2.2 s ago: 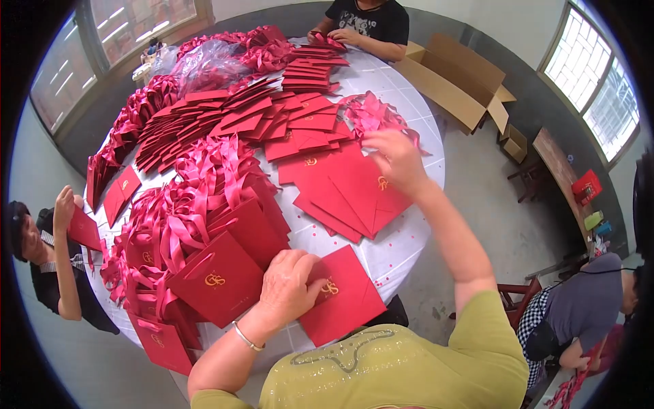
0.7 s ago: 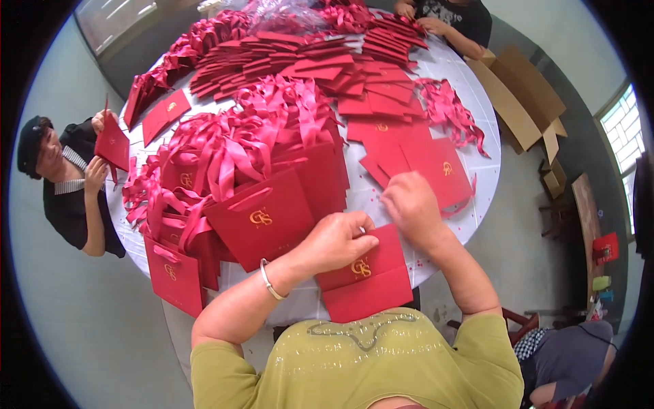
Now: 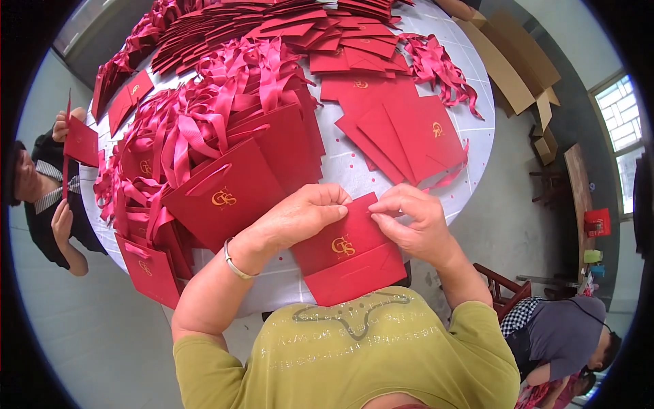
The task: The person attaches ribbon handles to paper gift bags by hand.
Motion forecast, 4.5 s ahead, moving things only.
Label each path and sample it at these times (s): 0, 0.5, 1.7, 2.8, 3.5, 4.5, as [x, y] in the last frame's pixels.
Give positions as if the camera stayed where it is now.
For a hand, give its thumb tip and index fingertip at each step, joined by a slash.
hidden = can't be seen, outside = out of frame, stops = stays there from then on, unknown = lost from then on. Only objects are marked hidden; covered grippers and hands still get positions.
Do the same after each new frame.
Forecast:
red paper gift bag with gold logo: [347, 252] [348, 250] [349, 251] [351, 260] [350, 255] [361, 255]
pink satin ribbon: [443, 181] [444, 184] [436, 188] [385, 208] [403, 207] [368, 202]
left hand: [346, 211]/[351, 213] [338, 210]/[348, 212] [337, 214]/[354, 209] [354, 227]/[349, 216] [352, 211]/[337, 206] [338, 227]/[343, 218]
right hand: [377, 217]/[376, 208] [367, 216]/[369, 209] [364, 218]/[365, 214] [357, 156]/[356, 147] [468, 210]/[465, 194] [377, 213]/[381, 206]

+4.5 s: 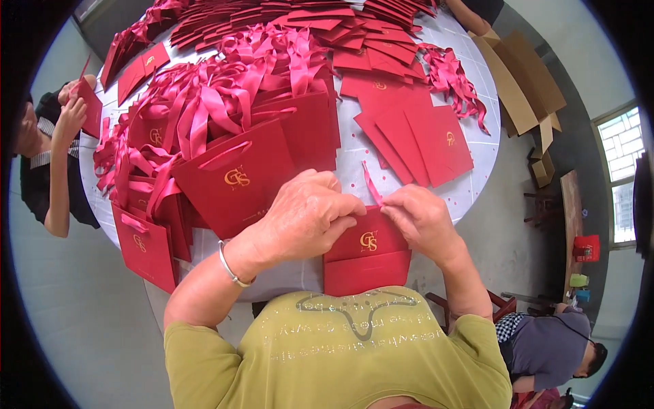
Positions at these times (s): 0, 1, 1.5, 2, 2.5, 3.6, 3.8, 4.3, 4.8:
red paper gift bag with gold logo: [368, 249] [364, 252] [361, 256] [375, 257] [375, 259] [377, 263] [377, 263] [372, 263] [383, 247]
pink satin ribbon: [378, 199] [417, 207] [422, 222] [403, 239] [403, 249] [383, 219] [383, 218] [371, 196] [378, 186]
left hand: [348, 220]/[355, 211] [341, 215]/[346, 221] [345, 215]/[350, 221] [353, 233]/[357, 220] [351, 233]/[356, 233] [354, 241]/[354, 225] [354, 240]/[353, 225] [349, 238]/[349, 229] [357, 216]/[357, 210]
right hand: [385, 210]/[390, 204] [369, 229]/[369, 223] [361, 233]/[362, 226] [361, 211]/[357, 206] [346, 219]/[343, 201] [366, 188]/[368, 178] [366, 187]/[368, 176] [371, 148]/[368, 140] [436, 230]/[436, 229]

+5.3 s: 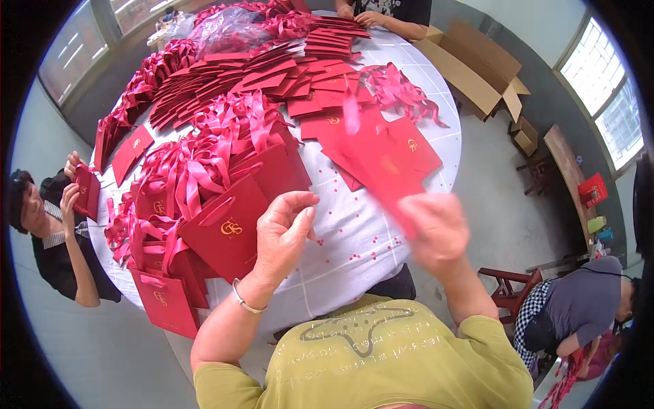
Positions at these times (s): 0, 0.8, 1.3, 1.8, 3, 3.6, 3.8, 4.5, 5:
red paper gift bag with gold logo: [388, 172] [357, 237] [363, 248] [360, 257] [361, 258] [364, 265] stops
pink satin ribbon: [352, 115] [357, 169] [355, 185] [348, 196] [348, 195] [350, 193] stops
pink satin ribbon: hidden [435, 118] [424, 157] [423, 179] [425, 191] [387, 228] [403, 229] [375, 240] [386, 235]
left hand: [313, 210]/[315, 196] [330, 243]/[331, 220] [356, 229]/[352, 207] [350, 228]/[348, 220] [355, 224]/[352, 223] [362, 232]/[356, 225] [364, 235]/[356, 226] [364, 238]/[355, 233] [364, 232]/[358, 227]
right hand: [410, 222]/[403, 203] [446, 129]/[449, 125] [431, 185]/[428, 180] [375, 233]/[378, 218] [374, 237]/[378, 230] [369, 216]/[375, 215] [367, 227]/[383, 223] [342, 174]/[344, 176] [402, 243]/[395, 212]

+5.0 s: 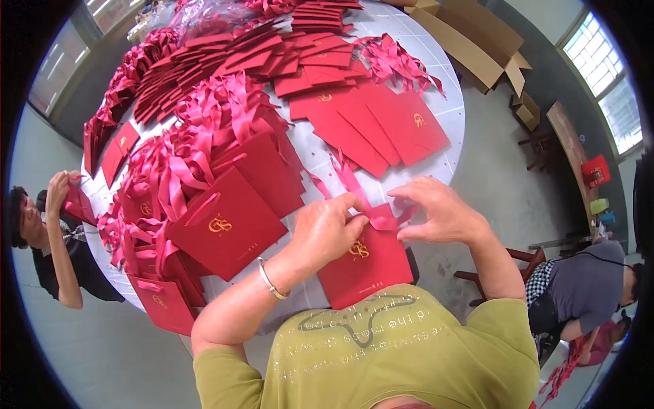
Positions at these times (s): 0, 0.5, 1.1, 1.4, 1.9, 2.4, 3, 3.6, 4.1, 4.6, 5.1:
pink satin ribbon: [386, 221] [412, 216] [390, 232] [385, 226] [358, 219] [347, 227] [341, 225] [338, 231] [335, 230] [333, 226] [329, 231]
left hand: [363, 219]/[356, 213] [361, 216]/[356, 212] [330, 223]/[339, 219] [322, 228]/[335, 222] [329, 230]/[335, 225] [330, 230]/[334, 226] [330, 231]/[334, 228] [328, 231]/[332, 227] [328, 230]/[331, 229] [325, 230]/[328, 229] [322, 231]/[324, 230]
right hand: [404, 229]/[395, 196] [472, 248]/[460, 219] [373, 208]/[370, 200] [371, 196]/[363, 182] [358, 225]/[350, 215] [352, 233]/[347, 227] [348, 234]/[347, 232] [345, 233]/[343, 231] [340, 235]/[343, 233] [338, 239]/[342, 236] [334, 237]/[341, 230]

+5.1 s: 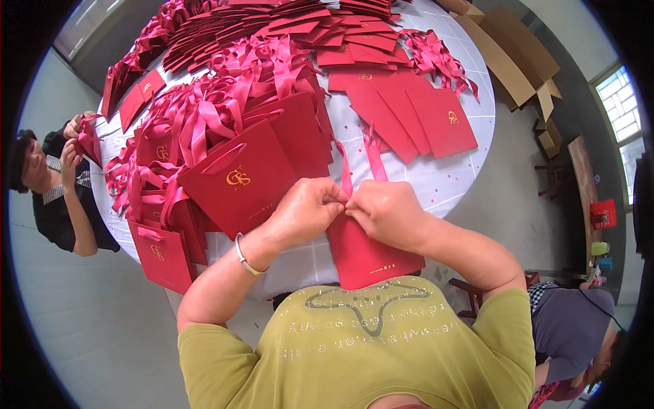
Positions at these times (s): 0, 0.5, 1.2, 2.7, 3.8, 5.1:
red paper gift bag with gold logo: [374, 239] [379, 242] [377, 245] [248, 191] [243, 195] [243, 195]
red paper gift bag with gold logo: [442, 122] [442, 122] [442, 122] [442, 122] [357, 223] [367, 230]
pink satin ribbon: [375, 161] [345, 159] hidden hidden hidden hidden
pink satin ribbon: [347, 208] [404, 232] [396, 233] [238, 153] [231, 172] [231, 172]
left hand: [339, 207]/[341, 205] [355, 219]/[351, 206] [356, 220]/[358, 206] [348, 219]/[359, 218] [353, 205]/[360, 183] [371, 194]/[364, 188]
right hand: [352, 214]/[360, 208] [359, 203]/[353, 198] [342, 190]/[339, 179] [281, 150]/[288, 118] [376, 269]/[363, 243] [439, 134]/[443, 126]

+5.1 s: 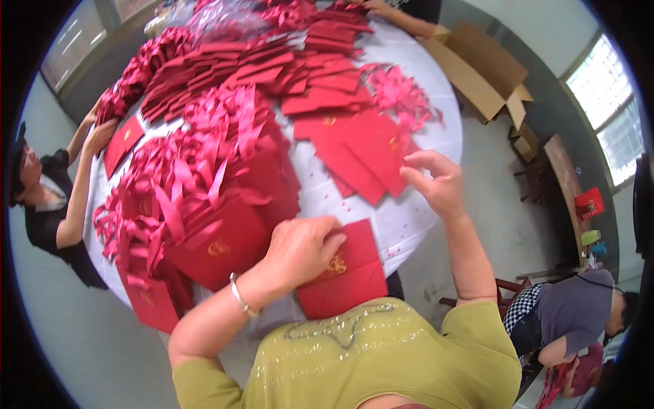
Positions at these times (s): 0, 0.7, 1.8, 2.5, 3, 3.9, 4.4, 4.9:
pink satin ribbon: [406, 143] [413, 198] [413, 198] [410, 199] [415, 182] [375, 235] [384, 230] [384, 222]
left hand: [339, 237]/[333, 232] [342, 236]/[349, 237] [341, 236]/[355, 231] [341, 233]/[355, 231] [343, 243]/[339, 233] [345, 245]/[340, 236] [347, 239]/[336, 235] [339, 240]/[341, 232]
right hand: [401, 170]/[405, 162] [371, 240]/[371, 233] [370, 241]/[370, 236] [362, 241]/[364, 239] [360, 234]/[364, 226] [350, 168]/[347, 160] [424, 220]/[418, 211] [445, 196]/[454, 162]

